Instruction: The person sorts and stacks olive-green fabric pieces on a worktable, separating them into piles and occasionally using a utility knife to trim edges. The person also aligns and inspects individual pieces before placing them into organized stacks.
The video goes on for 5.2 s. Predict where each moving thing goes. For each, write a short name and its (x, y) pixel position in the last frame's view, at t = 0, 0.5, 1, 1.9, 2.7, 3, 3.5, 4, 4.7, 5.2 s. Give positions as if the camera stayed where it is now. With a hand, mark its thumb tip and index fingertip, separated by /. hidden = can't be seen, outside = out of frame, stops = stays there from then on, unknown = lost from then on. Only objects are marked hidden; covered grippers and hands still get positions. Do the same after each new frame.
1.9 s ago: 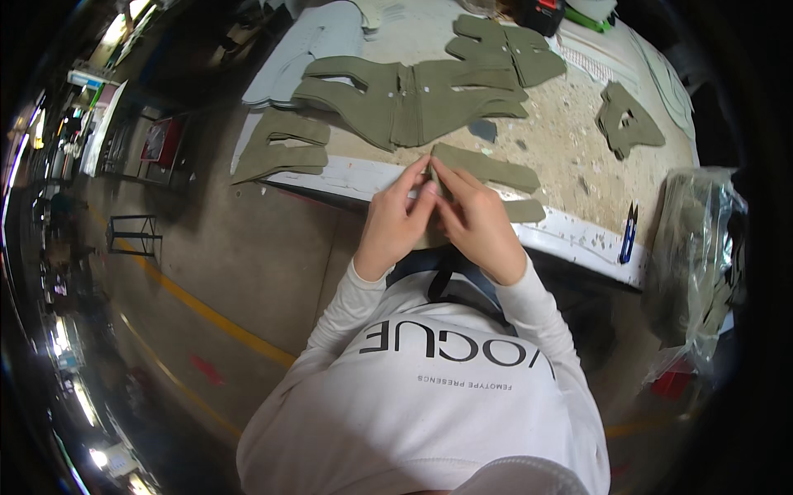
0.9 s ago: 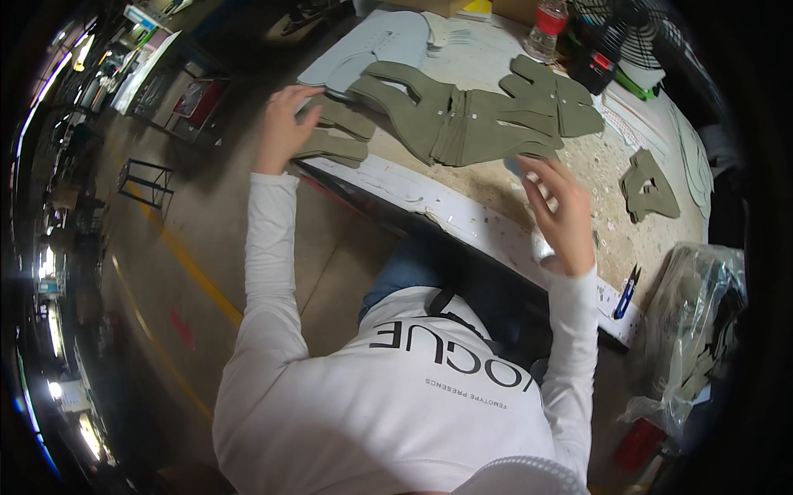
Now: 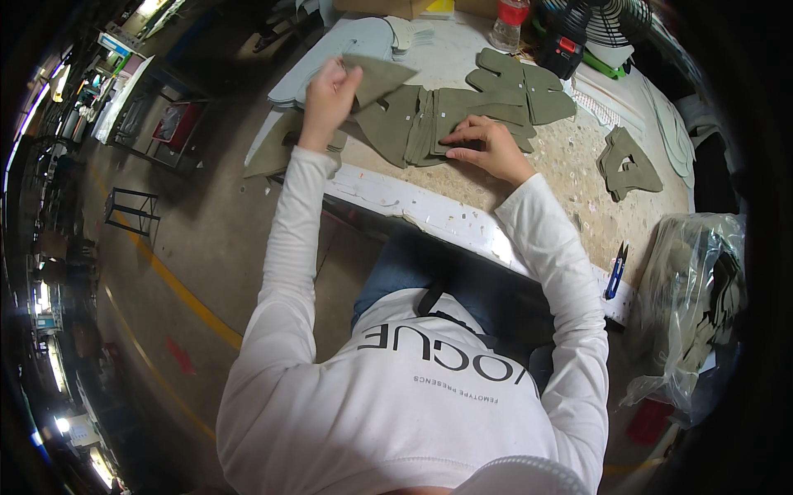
large olive forked fabric piece: (374, 77) (428, 55) (500, 206) (500, 208) (463, 193) (463, 193) (502, 240) (629, 201) (572, 231) (560, 250)
large olive forked fabric piece: (468, 114) (517, 85) (615, 166) (549, 229) (544, 238) (566, 233) (539, 137) (529, 140) (495, 212) (494, 226)
left hand: (359, 72)/(356, 65) (431, 51)/(424, 42) (494, 266)/(512, 259) (492, 275)/(511, 265) (528, 218)/(528, 196) (567, 202)/(576, 167) (524, 138)/(521, 111) (526, 150)/(515, 112) (489, 240)/(478, 189) (484, 255)/(474, 202)
right hand: (451, 157)/(446, 142) (554, 84)/(553, 83) (603, 190)/(607, 187) (520, 283)/(528, 264) (600, 258)/(606, 243) (575, 270)/(577, 256) (512, 246)/(519, 208) (640, 198)/(650, 173) (564, 255)/(586, 234) (545, 279)/(570, 255)

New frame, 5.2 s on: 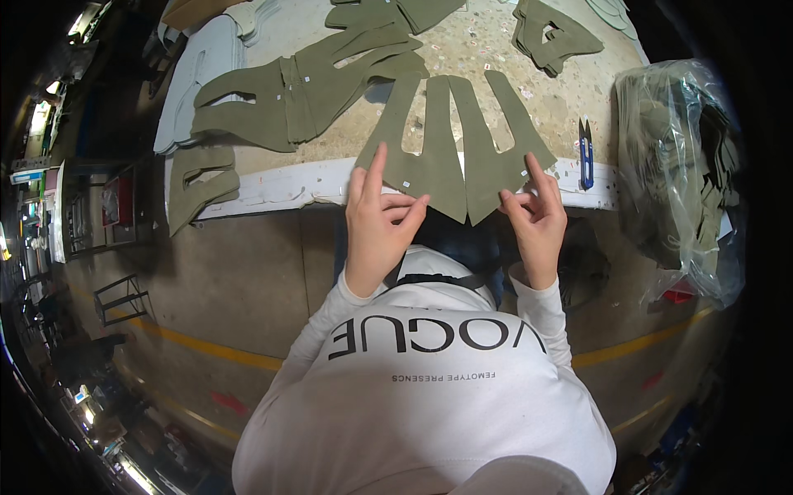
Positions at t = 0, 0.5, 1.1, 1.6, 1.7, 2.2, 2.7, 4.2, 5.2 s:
blue thread snips: (585, 155) (586, 147) (437, 117) (429, 129) (428, 129) (554, 114) (436, 77) (389, 92) (592, 109)
left hand: (422, 198)/(386, 147) (397, 100)/(383, 89) (402, 96)/(401, 85) (405, 102)/(404, 93) (406, 102)/(405, 94) (400, 92)/(401, 88) (399, 111)/(388, 87) (384, 107)/(386, 105) (373, 161)/(358, 135)
right hand: (506, 194)/(524, 156) (581, 144)/(593, 133) (442, 112)/(452, 120) (424, 109)/(437, 122) (425, 112)/(435, 124) (550, 105)/(544, 115) (402, 89)/(415, 95) (399, 106)/(409, 94) (576, 97)/(589, 94)

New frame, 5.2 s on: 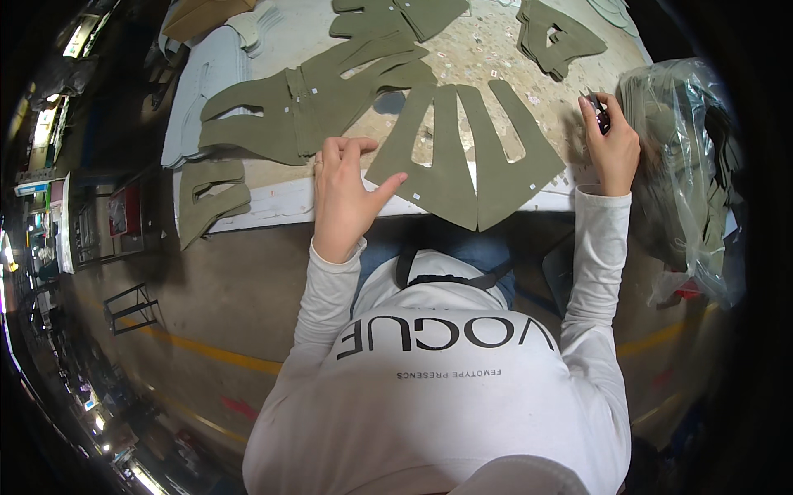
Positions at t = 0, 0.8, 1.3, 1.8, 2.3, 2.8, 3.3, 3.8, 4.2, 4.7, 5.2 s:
small olive notched fabric piece: (434, 15) (434, 15) (434, 15) outside (422, 3) (409, 87) (294, 184) (307, 198) (420, 175) (422, 184) (413, 185)
small olive notched fabric piece: (367, 15) (367, 15) (367, 15) (367, 15) (367, 15) (367, 11) (366, 7) (369, 10) outside (602, 113) (509, 173)
blue thread snips: (598, 114) (601, 146) stops
left hand: (383, 172)/(367, 146) (406, 172)/(393, 155) (387, 175)/(378, 132) (449, 221)/(475, 176) (384, 60)/(392, 50) (409, 118)/(406, 88) (288, 187)/(279, 157) (296, 192)/(286, 160) (411, 201)/(398, 142) (422, 202)/(410, 163) (411, 206)/(398, 168)
right hand: (582, 100)/(594, 96) (470, 186)/(457, 151) (519, 162)/(509, 128) (424, 29)/(424, 18) outside (389, 7)/outside outside outside outside (594, 136)/(611, 96) (524, 187)/(539, 149)

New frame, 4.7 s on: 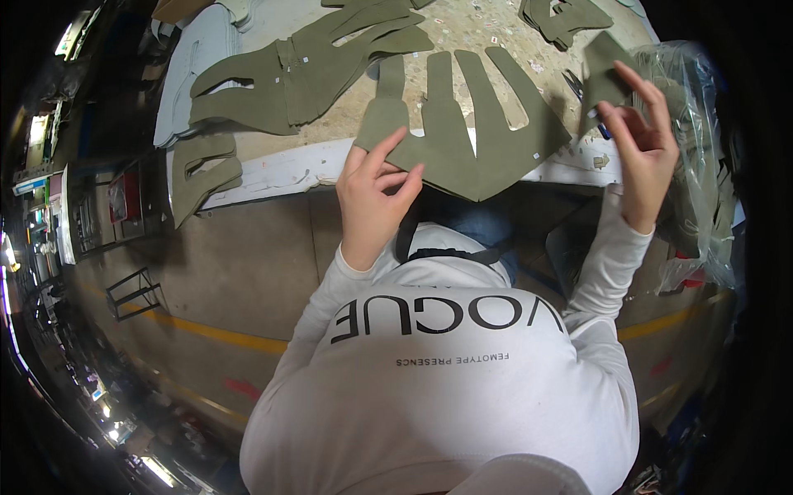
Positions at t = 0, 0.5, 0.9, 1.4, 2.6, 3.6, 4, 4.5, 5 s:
large olive forked fabric piece: (511, 142) (511, 142) (511, 142) (517, 119) (566, 145) (547, 128) (589, 138) (439, 143) (486, 129)
large olive forked fabric piece: (424, 134) (424, 134) (424, 134) (416, 130) (407, 129) (374, 139) (379, 139) (368, 156) (296, 160)
small olive notched fabric piece: (419, 151) (411, 152) (413, 151) (412, 151) (400, 123) (363, 136) (369, 137) (358, 159) (288, 159)
small olive notched fabric piece: (610, 80) (512, 141) (517, 142) (515, 143) (576, 151) (569, 127) (602, 121) (458, 138) (502, 128)
left hand: (419, 170)/(406, 130) (408, 175)/(393, 135) (409, 175)/(391, 138) (384, 173)/(347, 138) (377, 107)/(389, 72) (381, 184)/(374, 174) (358, 163)/(333, 145) (330, 175)/(319, 141) (276, 163)/(270, 117)
right hand: (602, 105)/(619, 65) (527, 158)/(543, 119) (530, 167)/(549, 124) (553, 145)/(574, 127) (588, 151)/(592, 121) (589, 122)/(592, 91) (634, 117)/(623, 66) (478, 129)/(462, 90) (528, 125)/(524, 95)

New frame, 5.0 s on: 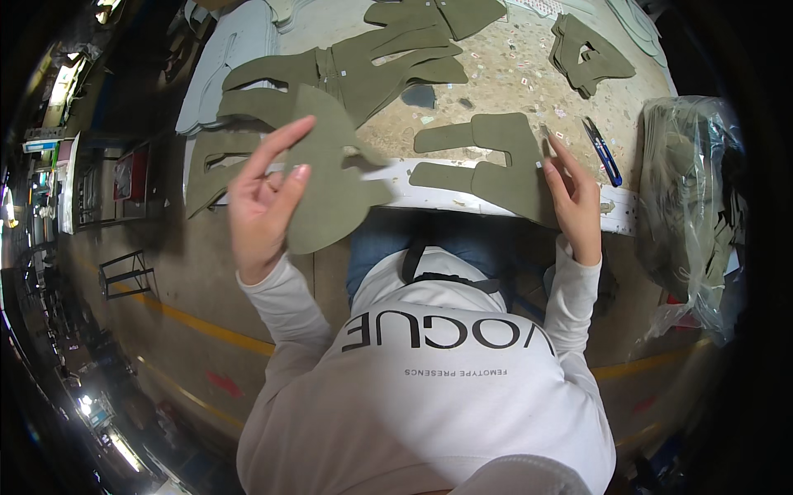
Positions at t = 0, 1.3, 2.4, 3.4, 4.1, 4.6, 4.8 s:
large olive forked fabric piece: (508, 167) (549, 183) (555, 191) (555, 191) (554, 187) (434, 143) (395, 155)
large olive forked fabric piece: (332, 173) (378, 162) (373, 160) (373, 160) (382, 164) (388, 166) (382, 177)
small olive notched fabric piece: (322, 171) (363, 164) (359, 162) (359, 162) (367, 166) (375, 169) (366, 181)
small olive notched fabric piece: (520, 167) (561, 186) (563, 190) (563, 190) (570, 185) (429, 137) (378, 146)
blue thread snips: (602, 152) (602, 152) (543, 169) (613, 178) stops
left hand: (308, 172)/(308, 125) (345, 179)/(347, 136) (508, 163)/(510, 155) (511, 152)/(502, 143) (363, 171)/(339, 166) (354, 173)/(341, 144) (354, 181)/(350, 150)
right hand: (544, 165)/(544, 137) (579, 198)/(571, 161) (552, 181)/(555, 183) (599, 172)/(609, 161) (591, 183)/(583, 151) (449, 149)/(428, 113) (382, 175)/(369, 144)

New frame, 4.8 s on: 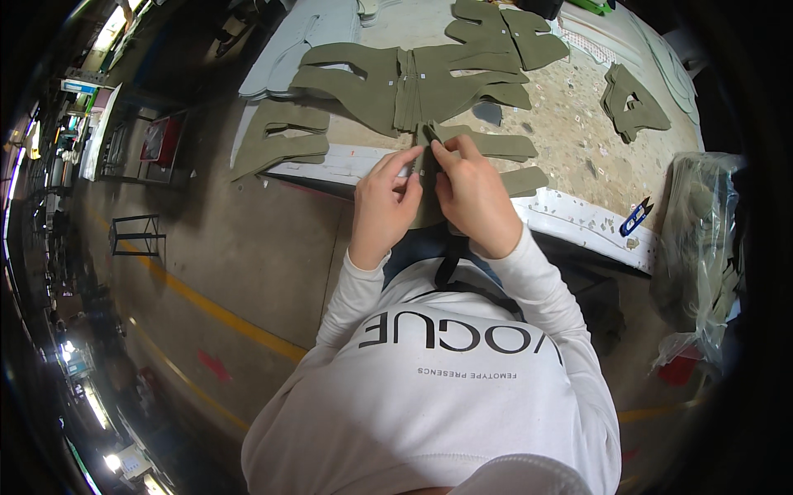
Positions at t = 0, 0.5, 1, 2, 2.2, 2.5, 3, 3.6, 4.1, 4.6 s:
large olive forked fabric piece: (458, 161) (454, 172) (291, 130) (267, 138) stops
large olive forked fabric piece: (440, 179) (449, 176) (293, 132) (268, 141) stops
small olive notched fabric piece: (428, 179) (442, 177) (283, 133) hidden hidden hidden hidden hidden hidden hidden
small olive notched fabric piece: (446, 148) (450, 170) (287, 129) hidden hidden hidden hidden hidden hidden hidden
large olive forked fabric piece: (449, 82) (449, 82) (449, 82) (453, 73) (450, 67) (564, 67) (611, 125) (555, 177) (555, 181) (558, 185)
large olive forked fabric piece: (367, 87) (367, 87) (367, 87) (367, 87) (364, 79) (363, 75) (414, 61) (495, 160) stops
left hand: (415, 177)/(417, 147) (428, 185)/(434, 147) (260, 141)/(270, 101) (382, 134)/(384, 113) (373, 133)/(380, 111) (369, 105)/(368, 97) (452, 79)/(454, 68) (502, 229)/(519, 214) (467, 141)/(473, 127) (450, 17)/(439, 12)
right hand: (443, 176)/(437, 145) (478, 144)/(472, 117) (527, 139)/(519, 121) (440, 114)/(436, 101) (469, 55)/(461, 56) (602, 28)/(590, 24) (602, 168)/(601, 154) (542, 233)/(541, 219) (599, 150)/(604, 135) (592, 100)/(599, 92)

